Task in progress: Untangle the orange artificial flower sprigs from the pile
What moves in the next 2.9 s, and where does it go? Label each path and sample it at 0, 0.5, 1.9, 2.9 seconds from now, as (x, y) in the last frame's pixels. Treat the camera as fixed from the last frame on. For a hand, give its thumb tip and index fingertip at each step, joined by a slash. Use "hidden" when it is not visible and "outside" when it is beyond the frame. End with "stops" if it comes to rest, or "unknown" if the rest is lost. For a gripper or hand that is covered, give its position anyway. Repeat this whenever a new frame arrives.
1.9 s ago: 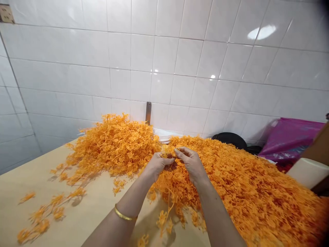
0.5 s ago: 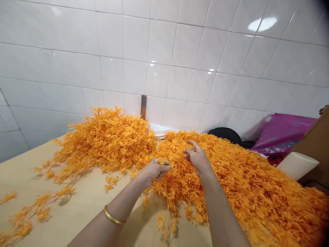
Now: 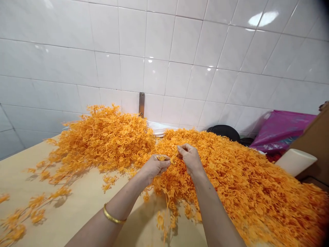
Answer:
orange artificial flower sprig: (167, 206) (166, 203) (165, 206) (160, 237)
left hand: (173, 163)/(169, 162) (173, 160)/(168, 161) (168, 155)/(164, 159) (169, 158)/(163, 162)
right hand: (177, 145)/(180, 152) (178, 144)/(179, 151) (170, 152)/(172, 155) (169, 149)/(168, 154)

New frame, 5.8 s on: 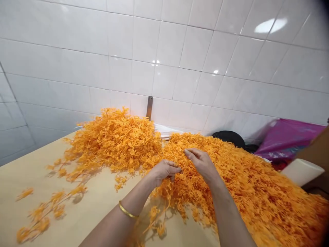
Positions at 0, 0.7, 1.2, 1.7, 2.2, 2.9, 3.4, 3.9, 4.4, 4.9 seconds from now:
orange artificial flower sprig: (160, 214) (167, 203) (162, 213) (163, 212) (174, 214) (160, 214) (158, 216) (171, 208) (157, 209) (162, 215)
left hand: (184, 169)/(179, 173) (187, 169)/(181, 175) (175, 163)/(173, 163) (173, 156)/(171, 157) (180, 162)/(177, 167) (165, 153)/(166, 154) (170, 152)/(172, 152) (175, 164)/(175, 163) (176, 165)/(174, 167) (179, 172)/(176, 175)
right hand: (186, 151)/(182, 153) (200, 151)/(198, 148) (189, 153)/(189, 159) (175, 165)/(180, 169) (178, 158)/(181, 163) (174, 159)/(176, 165) (168, 165)/(169, 168) (179, 157)/(180, 162) (182, 158)/(179, 152) (180, 159)/(177, 160)

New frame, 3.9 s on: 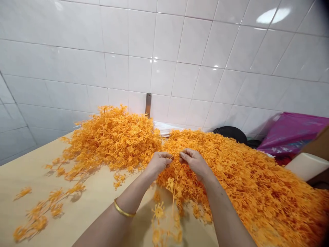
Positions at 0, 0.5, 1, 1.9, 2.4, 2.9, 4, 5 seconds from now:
orange artificial flower sprig: (171, 206) (156, 207) (161, 214) (162, 213) (157, 210) (183, 207) (152, 209) (163, 214)
left hand: (174, 162)/(175, 160) (176, 162)/(174, 165) (179, 169)/(176, 172) (180, 159)/(177, 164) (172, 151)/(172, 151) (180, 148)/(179, 157) (180, 160)/(181, 162) (187, 169)/(181, 180)
right hand: (179, 154)/(180, 159) (182, 155)/(179, 149) (180, 156)/(176, 157) (198, 147)/(197, 146) (174, 153)/(175, 155) (186, 145)/(188, 151) (193, 146)/(193, 144) unknown

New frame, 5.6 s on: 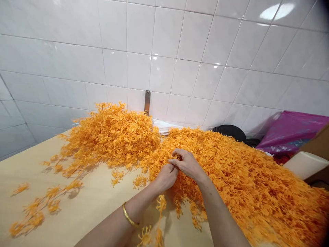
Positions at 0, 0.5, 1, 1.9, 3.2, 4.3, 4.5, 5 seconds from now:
orange artificial flower sprig: (160, 211) (167, 206) (167, 205) (168, 203) (165, 199) (153, 201) stops
right hand: (171, 160)/(172, 159) (188, 144)/(190, 151) (211, 144)/(213, 144) (179, 153)/(183, 159) (183, 145)/(188, 155) (190, 148)/(189, 146) (185, 150)/(183, 151) (179, 149)/(182, 157)

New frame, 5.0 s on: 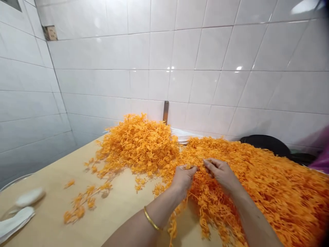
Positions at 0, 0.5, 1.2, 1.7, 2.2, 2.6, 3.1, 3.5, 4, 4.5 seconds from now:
orange artificial flower sprig: (176, 216) (175, 222) (177, 221) (184, 223) (181, 230) (173, 223) (177, 236) (176, 237) (163, 240) (164, 230)
left hand: (200, 167)/(199, 171) (204, 172)/(203, 176) (211, 175)/(207, 181) (220, 184)/(216, 186) (215, 185)/(208, 188) (209, 172)/(205, 175) (221, 189)/(219, 193) (216, 189)/(212, 192) (217, 184)/(211, 189) (185, 151)/(186, 154)
right hand: (202, 161)/(206, 170) (232, 156)/(230, 156) (211, 158)/(213, 167) (236, 159)/(233, 155) (209, 174)/(212, 180) (204, 157)/(207, 166) (232, 159)/(234, 159) (199, 174)/(196, 173) (216, 154)/(218, 164) (202, 167)/(201, 158)

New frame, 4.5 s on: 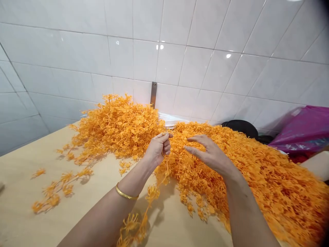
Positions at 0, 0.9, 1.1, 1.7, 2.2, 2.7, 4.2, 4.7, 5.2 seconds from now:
orange artificial flower sprig: (147, 206) (198, 196) (199, 193) (194, 188) (182, 166) (185, 162) (184, 180) (182, 154) (161, 185)
left hand: (171, 134)/(172, 136) (189, 151)/(188, 158) (186, 146)/(186, 154) (179, 135)/(183, 139) (181, 141)/(181, 149) (178, 137)/(183, 148) (178, 144)/(175, 145) (184, 146)/(182, 148) (177, 142)/(173, 153)
right hand: (186, 148)/(186, 140) (187, 144)/(186, 146) (190, 142)/(191, 133) (179, 153)/(180, 155) (181, 152)/(180, 156) (191, 143)/(191, 150) (186, 143)/(191, 140) (187, 143)/(185, 146) (181, 145)/(179, 152)

